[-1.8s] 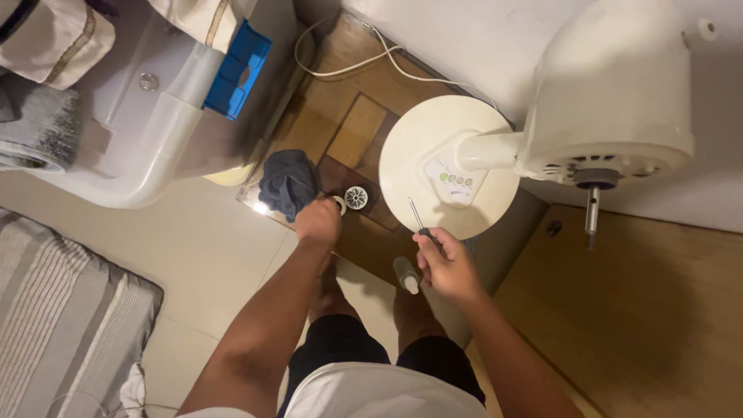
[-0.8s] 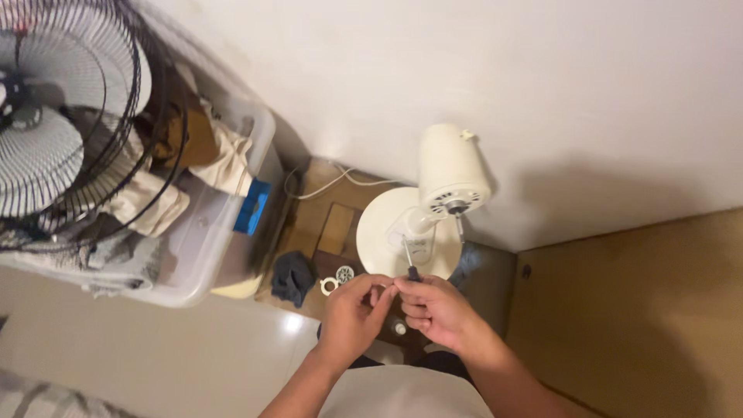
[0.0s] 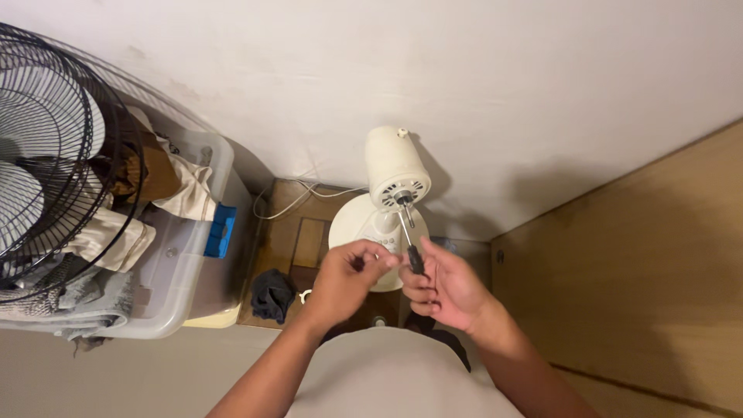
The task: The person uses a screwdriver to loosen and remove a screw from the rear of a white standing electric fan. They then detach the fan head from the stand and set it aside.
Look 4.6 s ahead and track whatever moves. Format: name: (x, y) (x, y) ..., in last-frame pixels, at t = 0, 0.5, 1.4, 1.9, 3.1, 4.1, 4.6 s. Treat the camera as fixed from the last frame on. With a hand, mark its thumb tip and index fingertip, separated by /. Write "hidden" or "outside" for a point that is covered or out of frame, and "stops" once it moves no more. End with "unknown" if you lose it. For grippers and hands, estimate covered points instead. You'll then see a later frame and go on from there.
black-handled screwdriver: (413, 252) (414, 251) (415, 249) (421, 239) (417, 214) (410, 215) (411, 215)
small metal screw: (398, 258) (391, 233) (387, 235) (405, 209) hidden hidden hidden
left hand: (391, 262)/(391, 264) (387, 233)/(390, 241) (387, 224)/(380, 242) (405, 203)/(405, 217) (403, 184)/(400, 194) (405, 201)/(411, 216) (409, 198)/(412, 209)
right hand: (426, 241)/(407, 265) (412, 263)/(400, 258) (420, 258)/(417, 240) (418, 247)/(420, 233) (415, 222)/(415, 217) (418, 218)/(415, 210) (406, 233)/(416, 241)

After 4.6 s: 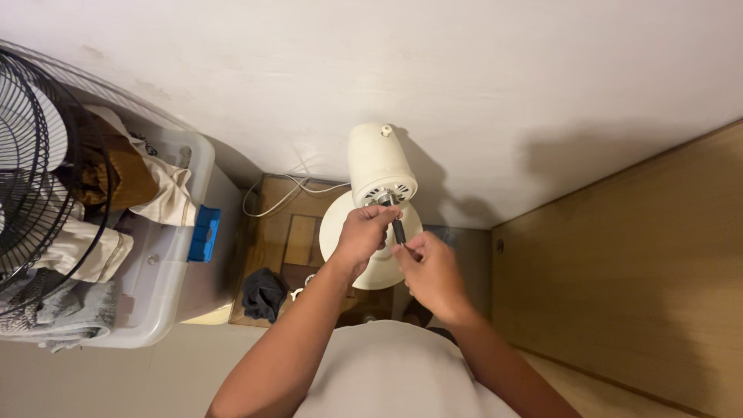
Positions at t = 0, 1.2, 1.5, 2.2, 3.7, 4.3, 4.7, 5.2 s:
right hand: (394, 249)/(405, 255) (406, 240)/(403, 253) (404, 246)/(404, 256) (403, 245)/(405, 254) (398, 239)/(403, 245) (403, 234)/(399, 240) (398, 238)/(406, 234) (400, 240)/(410, 237)

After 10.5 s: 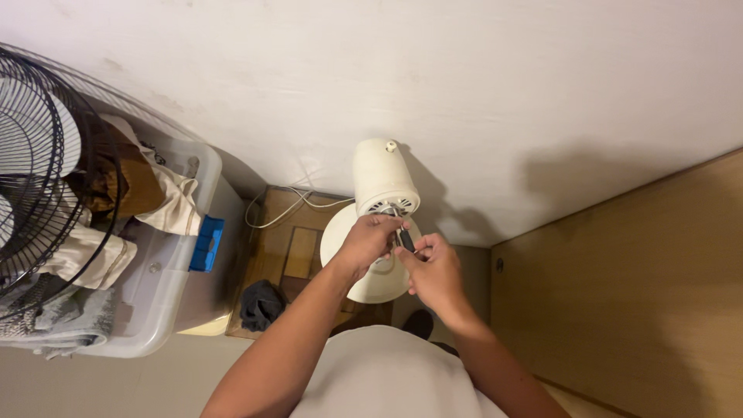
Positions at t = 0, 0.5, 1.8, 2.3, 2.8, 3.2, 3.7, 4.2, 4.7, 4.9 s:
left hand: (399, 220)/(407, 231) (400, 217)/(396, 231) (400, 224)/(408, 233) (399, 222)/(405, 232) (401, 221)/(402, 235) (400, 220)/(404, 233) (399, 216)/(405, 229) (350, 194)/(352, 210) (373, 144)/(369, 160) (380, 147)/(374, 151)
right hand: (399, 250)/(412, 252) (395, 250)/(397, 261) (404, 248)/(401, 261) (400, 251)/(404, 259) (402, 250)/(402, 259) (401, 250)/(402, 260) (399, 247)/(407, 256) (398, 240)/(406, 248) (397, 246)/(406, 258) (397, 249)/(404, 260)

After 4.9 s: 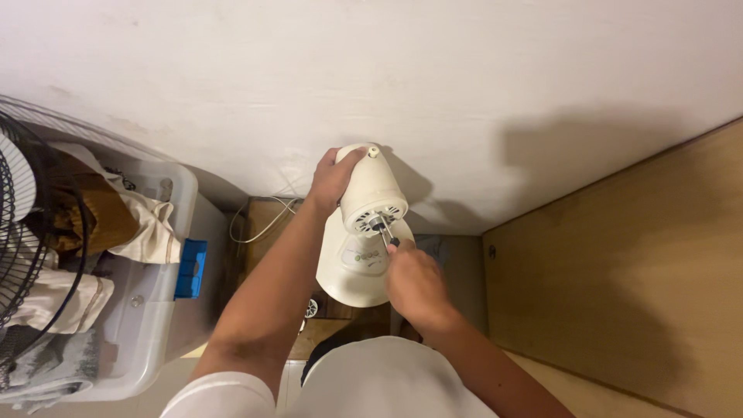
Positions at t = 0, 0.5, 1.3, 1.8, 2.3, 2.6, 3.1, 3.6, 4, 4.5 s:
black-handled screwdriver: (394, 239) (397, 240) (389, 233) (396, 232) (402, 228) stops
right hand: (393, 251)/(401, 261) (392, 241)/(404, 249) (393, 235)/(396, 255) (398, 232)/(392, 250) (401, 235)/(408, 242) (400, 227)/(403, 246) (405, 228)/(404, 251) (401, 231)/(398, 257) (402, 243)/(412, 256) (401, 238)/(410, 254)

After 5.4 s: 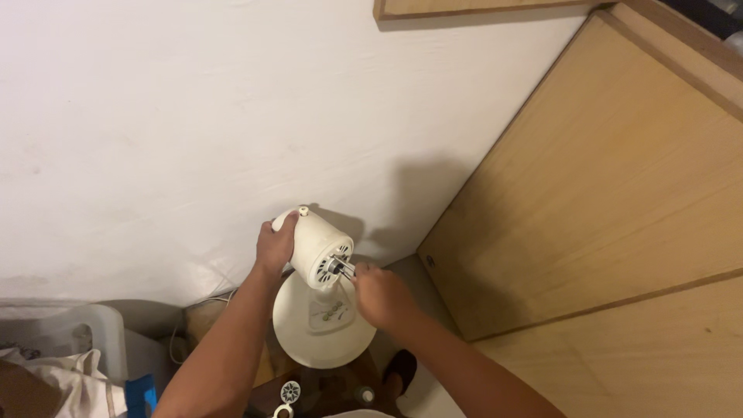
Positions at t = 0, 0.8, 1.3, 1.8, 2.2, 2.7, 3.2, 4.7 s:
right hand: (354, 280)/(361, 280) (352, 279)/(356, 277) (346, 267)/(350, 280) (344, 269)/(348, 280) (351, 285)/(353, 274) (353, 282)/(358, 276) (356, 274)/(357, 276) (353, 287)/(355, 286)

